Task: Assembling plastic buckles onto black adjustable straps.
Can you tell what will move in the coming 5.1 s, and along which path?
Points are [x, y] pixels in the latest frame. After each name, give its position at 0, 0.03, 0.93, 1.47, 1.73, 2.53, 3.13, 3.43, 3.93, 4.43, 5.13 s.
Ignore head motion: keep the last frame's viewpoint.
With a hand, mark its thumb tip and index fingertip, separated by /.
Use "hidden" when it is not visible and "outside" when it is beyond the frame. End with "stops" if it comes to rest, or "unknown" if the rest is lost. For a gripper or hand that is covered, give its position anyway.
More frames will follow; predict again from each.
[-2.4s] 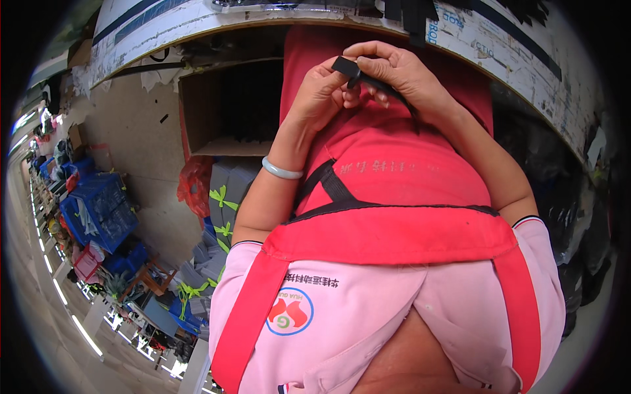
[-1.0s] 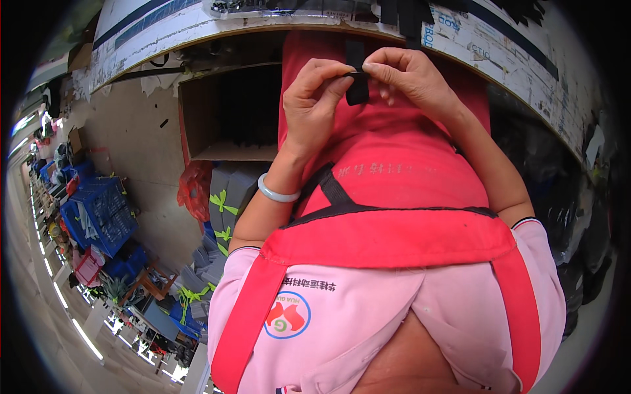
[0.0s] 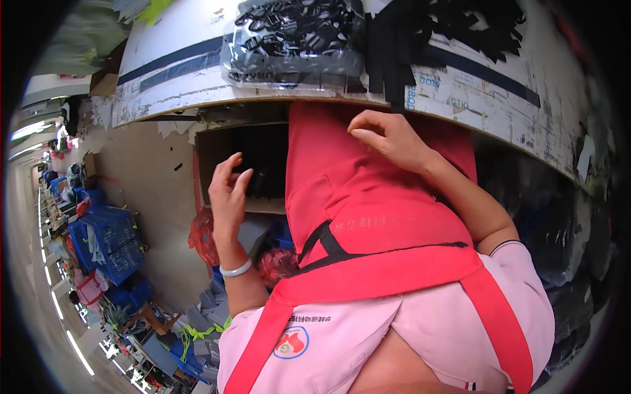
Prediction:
handful of black plastic buckles: hidden hidden [288, 23] [315, 31] [377, 84] [364, 126] [359, 145] [336, 137] [347, 133] [342, 126] [335, 123]
black plastic buckle: hidden hidden hidden hidden hidden hidden [389, 106] [380, 107] [375, 126] [367, 117] [362, 110]
black webbing strap: hidden hidden hidden hidden hidden hidden hidden hidden [392, 80] [395, 82] [414, 138]
left hand: [252, 169]/[245, 152] [254, 164]/[246, 146] [294, 18]/[284, 22] [327, 22]/[327, 25] [386, 70]/[389, 75] [339, 94]/[364, 96] [363, 122]/[367, 120] [338, 111]/[352, 107] [369, 128]/[370, 122] [366, 124]/[365, 125] [362, 118]/[360, 117]
right hand: [357, 133]/[354, 133] [360, 127]/[356, 126] [414, 75]/[411, 71] [418, 58]/[408, 48] [386, 54]/[361, 56] [350, 105]/[343, 103] [390, 105]/[379, 89] [386, 101]/[380, 102] [380, 123]/[370, 121] [394, 102]/[395, 85] [398, 103]/[393, 97]

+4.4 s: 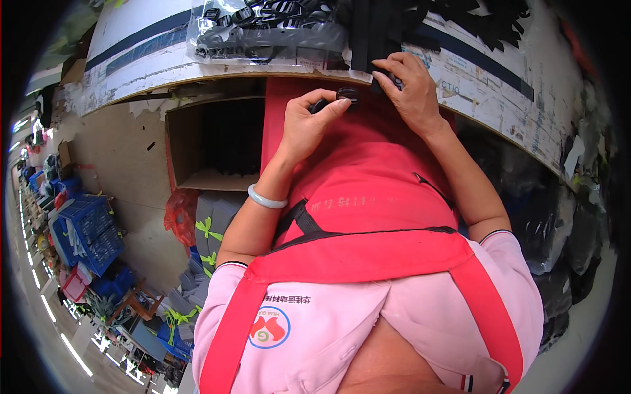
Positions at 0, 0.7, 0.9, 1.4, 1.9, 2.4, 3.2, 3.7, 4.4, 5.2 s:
handful of black plastic buckles: [318, 105] [311, 102] [323, 107] [322, 119] [313, 105] [316, 125] [255, 155] [308, 134] [310, 126] [318, 130]
black plastic buckle: [347, 96] [342, 88] [351, 92] [350, 100] [343, 92] [353, 107] [291, 145] hidden hidden hidden
black webbing strap: [381, 59] [401, 125] [382, 131] [375, 124] [358, 98] [351, 114] [290, 136] hidden hidden hidden
black webbing strap: hidden [381, 66] [381, 66] [381, 66] [381, 66] [381, 66] [381, 66] [343, 112] [353, 110] [342, 142]
left hand: [345, 104]/[345, 104] [342, 97]/[340, 96] [347, 100]/[345, 96] [342, 110]/[342, 99] [342, 97]/[342, 96] [344, 119]/[346, 107] [283, 149]/[284, 139] [337, 139]/[334, 100] [337, 125]/[339, 122] [332, 122]/[330, 113]
right hand: [378, 80]/[380, 63] [385, 85]/[379, 78] [363, 100]/[363, 106] [365, 90]/[353, 93] [372, 93]/[369, 89] [368, 96]/[359, 97] [363, 120]/[359, 101] [348, 121]/[340, 108] [351, 109]/[351, 111] [351, 102]/[344, 105]

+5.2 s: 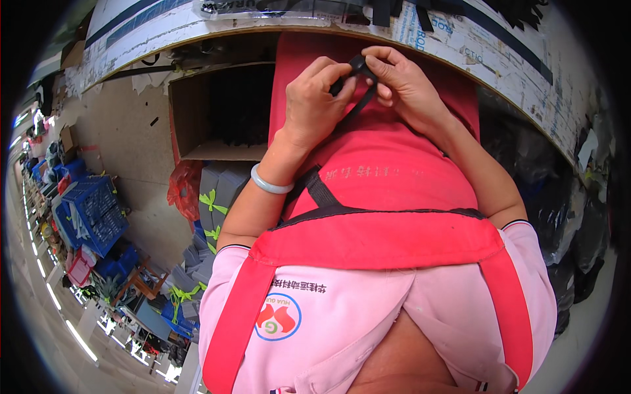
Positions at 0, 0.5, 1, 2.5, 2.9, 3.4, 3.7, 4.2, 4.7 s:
handful of black plastic buckles: [336, 87] [334, 94] [324, 77] [230, 110] [301, 81] [318, 88] [316, 79] [330, 83] [324, 81]
black webbing strap: [363, 98] [357, 75] [367, 77] hidden hidden hidden hidden hidden hidden
black webbing strap: hidden hidden hidden outside [387, 77] [382, 101] [386, 84] [388, 99] [382, 88]
black plastic buckle: hidden hidden hidden hidden [325, 65] [332, 82] [337, 61] [347, 66] [348, 62]
left hand: [352, 79]/[349, 69] [347, 61]/[352, 63] [352, 69]/[351, 60] [215, 99]/[219, 82] [326, 71]/[327, 54] [351, 91]/[346, 81] [344, 71]/[345, 71] [342, 75]/[339, 68] [347, 77]/[342, 69]
right hand: [373, 57]/[365, 62] [371, 64]/[367, 56] [370, 67]/[375, 72] [397, 18]/[384, 2] [378, 58]/[375, 46] [355, 83]/[351, 80] [370, 57]/[369, 60] [359, 64]/[362, 70] [359, 63]/[359, 64]

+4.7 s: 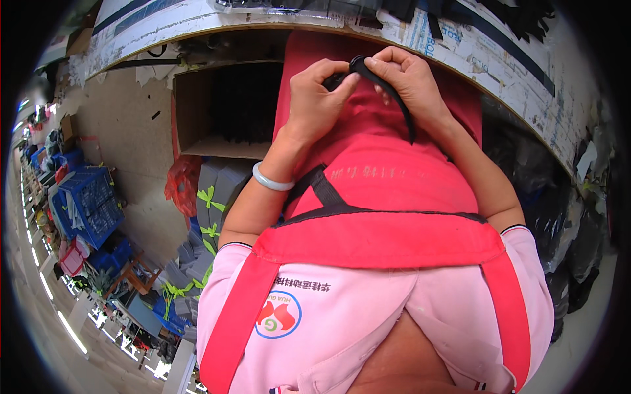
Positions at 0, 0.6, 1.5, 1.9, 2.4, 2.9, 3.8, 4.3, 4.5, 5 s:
handful of black plastic buckles: [333, 82] [339, 95] [330, 78] [335, 93] [217, 127] [304, 81] [340, 116] [334, 80] [340, 81] [339, 86]
black webbing strap: [390, 93] [372, 87] [369, 64] [372, 83] hidden hidden hidden hidden hidden hidden
black plastic buckle: [358, 65] [355, 66] [374, 65] [375, 80] hidden hidden hidden hidden hidden hidden
black webbing strap: hidden hidden hidden hidden hidden [433, 9] [374, 87] [378, 93] stops
black plastic buckle: hidden hidden hidden hidden hidden [309, 67] [357, 69] [355, 67] [363, 66] [369, 69]
left hand: [356, 79]/[352, 71] [344, 69]/[356, 72] [360, 70]/[362, 59] [367, 88]/[372, 79] [209, 103]/[210, 94] [318, 70]/[321, 60] [353, 78]/[363, 69] [361, 73]/[362, 65] [368, 75]/[368, 62] [362, 79]/[362, 67]
right hand: [369, 66]/[369, 68] [368, 72]/[366, 69] [388, 54]/[377, 48] [380, 62]/[377, 59] [432, 29]/[436, 24] [441, 10]/[439, 1] [373, 86]/[365, 74] [382, 77]/[377, 83] [380, 76]/[378, 85] [386, 65]/[378, 73]

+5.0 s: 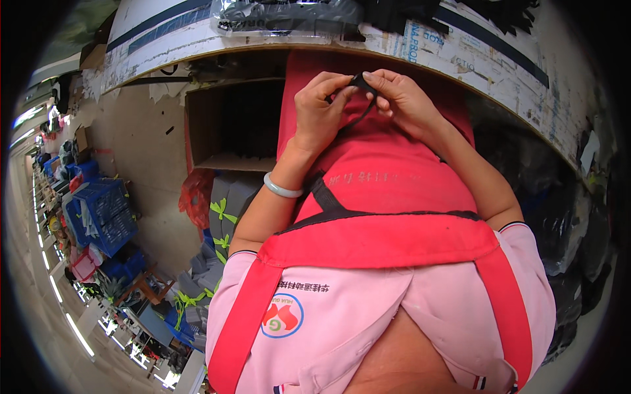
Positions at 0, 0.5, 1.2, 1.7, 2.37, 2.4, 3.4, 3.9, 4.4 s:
handful of black plastic buckles: [330, 98] [312, 93] [327, 86] [330, 96] [230, 139] [228, 140] [315, 123] stops
black webbing strap: [368, 102] [358, 92] [363, 81] [362, 81] [250, 108] [250, 108] hidden hidden hidden
black plastic buckle: [359, 80] [356, 80] [357, 68] [364, 89] [250, 97] [250, 97] hidden hidden hidden
black webbing strap: hidden hidden hidden hidden [410, 13] [410, 13] [383, 90] [386, 100] [378, 99]
left hand: [351, 89]/[350, 78] [339, 81]/[337, 69] [353, 74]/[351, 65] [357, 95]/[361, 84] [234, 112]/[237, 105] [218, 112]/[220, 105] [331, 82]/[341, 76] [336, 85]/[346, 81] [335, 82]/[346, 80]
right hand: [371, 75]/[365, 83] [368, 78]/[362, 76] [366, 73]/[368, 74] [368, 76]/[367, 83] [402, 32]/[401, 21] [413, 20]/[412, 8] [366, 71]/[366, 76] [360, 85]/[359, 92] [352, 82]/[352, 91]

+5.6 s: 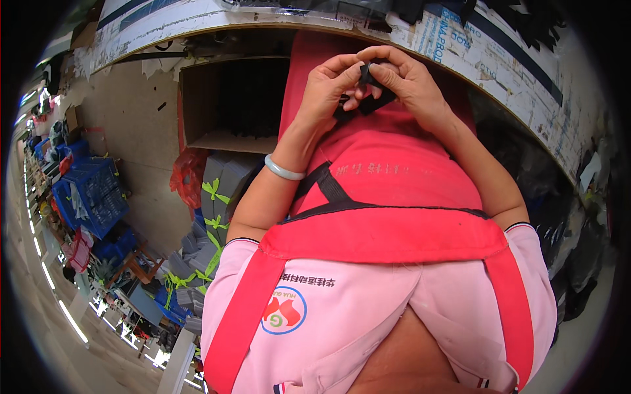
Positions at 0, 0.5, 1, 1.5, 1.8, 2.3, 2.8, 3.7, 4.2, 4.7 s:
handful of black plastic buckles: [343, 110] [341, 117] [346, 113] [347, 113] [345, 112] hidden hidden [246, 142] hidden hidden
black webbing strap: [380, 96] [388, 98] [385, 80] [381, 102] [382, 102] [376, 75] [368, 76] hidden hidden hidden
black plastic buckle: [364, 76] [364, 80] [377, 78] [372, 73] [366, 74] [362, 64] [374, 76] hidden hidden hidden
black webbing strap: hidden hidden hidden hidden hidden hidden hidden hidden [464, 23] [402, 96]
black plastic buckle: hidden hidden hidden hidden hidden hidden hidden hidden [311, 71] [369, 83]
left hand: [359, 65]/[365, 62] [359, 70]/[365, 71] [366, 70]/[370, 68] [359, 68]/[371, 70] [358, 68]/[370, 72] [360, 66]/[363, 63] [364, 80]/[366, 68] [231, 100]/[228, 85] [321, 73]/[321, 58] [357, 75]/[372, 87]
right hand: [372, 69]/[362, 63] [373, 67]/[364, 64] [387, 53]/[376, 56] [374, 62]/[366, 60] [375, 74]/[369, 66] [382, 66]/[378, 64] [381, 62]/[373, 59] [448, 26]/[447, 18] [468, 30]/[467, 22] [394, 74]/[393, 78]

